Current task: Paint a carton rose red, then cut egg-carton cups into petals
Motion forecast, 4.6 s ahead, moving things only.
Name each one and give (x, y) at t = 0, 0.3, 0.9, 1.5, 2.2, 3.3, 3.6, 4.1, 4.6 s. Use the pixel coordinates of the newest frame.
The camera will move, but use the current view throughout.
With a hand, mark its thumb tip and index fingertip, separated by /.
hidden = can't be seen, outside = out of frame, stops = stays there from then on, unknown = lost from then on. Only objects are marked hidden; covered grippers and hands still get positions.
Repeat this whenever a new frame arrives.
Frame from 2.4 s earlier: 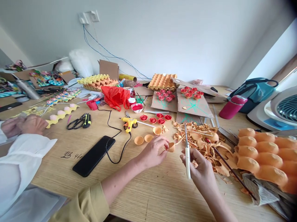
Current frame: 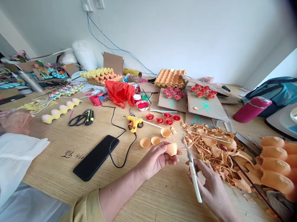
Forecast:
white-handled scissors: (191, 163) (187, 165) (183, 169) stops
orange egg-carton cup: (172, 149) (168, 149) (170, 153) (169, 151) (170, 152) (171, 155) stops
left hand: (168, 146)/(174, 147) (164, 141)/(171, 154) (167, 143)/(173, 158) (167, 144)/(178, 148) (166, 142)/(177, 155) (168, 147)/(179, 158) (169, 149)/(177, 156) (167, 148)/(178, 152) (172, 152)/(179, 155)
right hand: (189, 171)/(191, 177) (186, 175)/(187, 176) (182, 177)/(187, 181) (182, 176)/(189, 182) (182, 177)/(188, 183) (183, 179)/(189, 180) (182, 180)/(192, 183) stops

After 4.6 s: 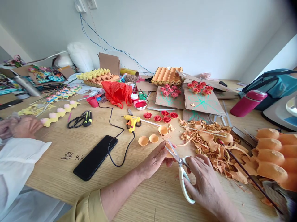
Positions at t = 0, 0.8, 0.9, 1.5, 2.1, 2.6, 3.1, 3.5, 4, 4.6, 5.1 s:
white-handled scissors: (181, 165) (182, 167) (182, 167) (184, 165) (181, 165) (182, 167) (183, 164) (182, 165) (182, 167) (196, 159) (188, 160)
orange egg-carton cup: (169, 152) (168, 151) (169, 151) (169, 148) (167, 148) (168, 147) (167, 147) (167, 148) (167, 148) (172, 157) (170, 151)
left hand: (168, 148)/(176, 151) (167, 149)/(177, 142) (167, 149)/(177, 142) (166, 148)/(175, 138) (168, 149)/(176, 141) (168, 150)/(176, 140) (170, 151)/(175, 143) (173, 153)/(175, 145) (173, 155)/(176, 144) (174, 162)/(183, 149) (177, 161)/(173, 146)
right hand: (181, 174)/(188, 177) (180, 175)/(189, 182) (182, 174)/(189, 181) (183, 172)/(189, 176) (181, 175)/(189, 178) (181, 176)/(191, 183) (182, 172)/(190, 178) (181, 175)/(189, 178) (182, 176)/(191, 183) (191, 165)/(194, 169) (185, 167)/(191, 174)

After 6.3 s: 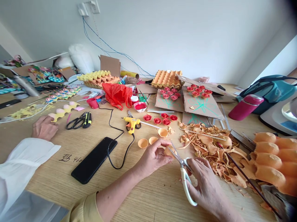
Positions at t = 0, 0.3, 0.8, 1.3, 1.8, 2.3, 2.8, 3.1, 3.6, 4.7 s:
white-handled scissors: (183, 166) (184, 168) (184, 169) (192, 164) (192, 165) (193, 163) stops
left hand: (175, 160)/(170, 149) (175, 162)/(170, 149) (174, 160)/(170, 148) (167, 150)/(173, 140) (165, 148)/(172, 142) (167, 153)/(171, 140) (166, 154)/(171, 140) (168, 158)/(172, 142) (170, 162)/(173, 145) (176, 165)/(173, 147)
right hand: (182, 176)/(189, 178) (183, 176)/(192, 181) (184, 175)/(191, 184) (188, 171)/(187, 175) (188, 172)/(185, 177) (191, 168)/(186, 174) stops

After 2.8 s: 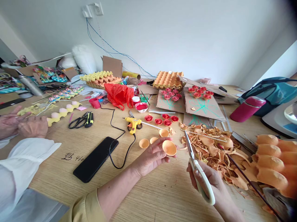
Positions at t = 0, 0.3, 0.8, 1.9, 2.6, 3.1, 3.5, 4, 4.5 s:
white-handled scissors: (194, 164) (194, 164) (195, 163) (195, 163) (197, 163) (198, 163) (197, 163) (179, 175) (187, 168)
orange egg-carton cup: (169, 148) (169, 151) (170, 153) (170, 152) (175, 163) (170, 156) (169, 154) (153, 133) (152, 132)
left hand: (168, 154)/(172, 140) (169, 158)/(173, 143) (171, 162)/(175, 145) (177, 165)/(174, 147) (181, 178)/(181, 159) (172, 164)/(175, 152) (170, 160)/(173, 148) (157, 138)/(154, 127) (156, 136)/(152, 126)
right hand: (192, 169)/(187, 175) (191, 169)/(187, 175) (192, 170)/(188, 175) (193, 170)/(188, 175) (193, 170)/(191, 177) (194, 171)/(191, 175) (194, 171)/(191, 174) (177, 179)/(185, 185) (186, 171)/(194, 178)

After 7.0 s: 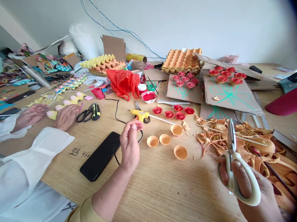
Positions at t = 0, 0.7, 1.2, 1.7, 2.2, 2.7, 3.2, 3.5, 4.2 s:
white-handled scissors: (233, 158) (225, 157) (225, 157) (222, 159) (220, 159) (217, 158) (210, 158) (211, 159) (214, 161)
orange egg-carton cup: (181, 152) (181, 152) (181, 152) (183, 154) (186, 156) (189, 158) (193, 169) stops
orange egg-carton cup: (153, 142) (153, 142) (162, 140) (181, 152) (181, 152) (187, 155) (192, 165) (194, 165) (192, 167)
left hand: (133, 124)/(141, 125) (156, 145)/(157, 134) (163, 144)/(165, 131) (183, 160)/(186, 148) (182, 160)/(186, 148) (191, 163)/(190, 149) (196, 178)/(199, 161) (199, 186)/(201, 159) (196, 183)/(199, 162)
right hand: (229, 164)/(221, 166) (220, 162)/(209, 161) (219, 162)/(209, 162) (217, 166)/(208, 168) (214, 165)/(207, 170) (209, 165)/(203, 164) (198, 171)/(198, 168) (200, 167)/(195, 168) (196, 175)/(195, 164)

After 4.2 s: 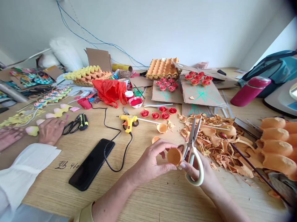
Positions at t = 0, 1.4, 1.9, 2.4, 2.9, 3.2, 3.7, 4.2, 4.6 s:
white-handled scissors: (191, 148) (198, 146) (190, 147) (190, 147) (189, 149) (186, 149) (187, 149) (188, 147) (192, 150)
orange egg-carton cup: (176, 159) (180, 154) (176, 158) (176, 157) (175, 157) (173, 159) stops
orange egg-carton cup: (174, 156) (179, 151) (175, 156) (174, 156) (175, 155) (173, 157) stops
orange egg-carton cup: (155, 140) (158, 138) (173, 153) (172, 154) (174, 152) (173, 155) (171, 155) stops
left hand: (178, 168)/(179, 150) (158, 144)/(160, 133) (174, 162)/(176, 146) (171, 162)/(176, 148) (176, 164)/(178, 145) (177, 165)/(181, 150) (176, 165)/(178, 151) (171, 163)/(177, 149) (172, 163)/(178, 148)
right hand: (179, 162)/(179, 154) (184, 156)/(182, 151) (178, 158)/(177, 155) (177, 159)/(177, 153) (181, 154)/(177, 155) (180, 155)/(175, 154) (177, 158)/(174, 154) (174, 161)/(174, 154) (175, 162)/(177, 151)

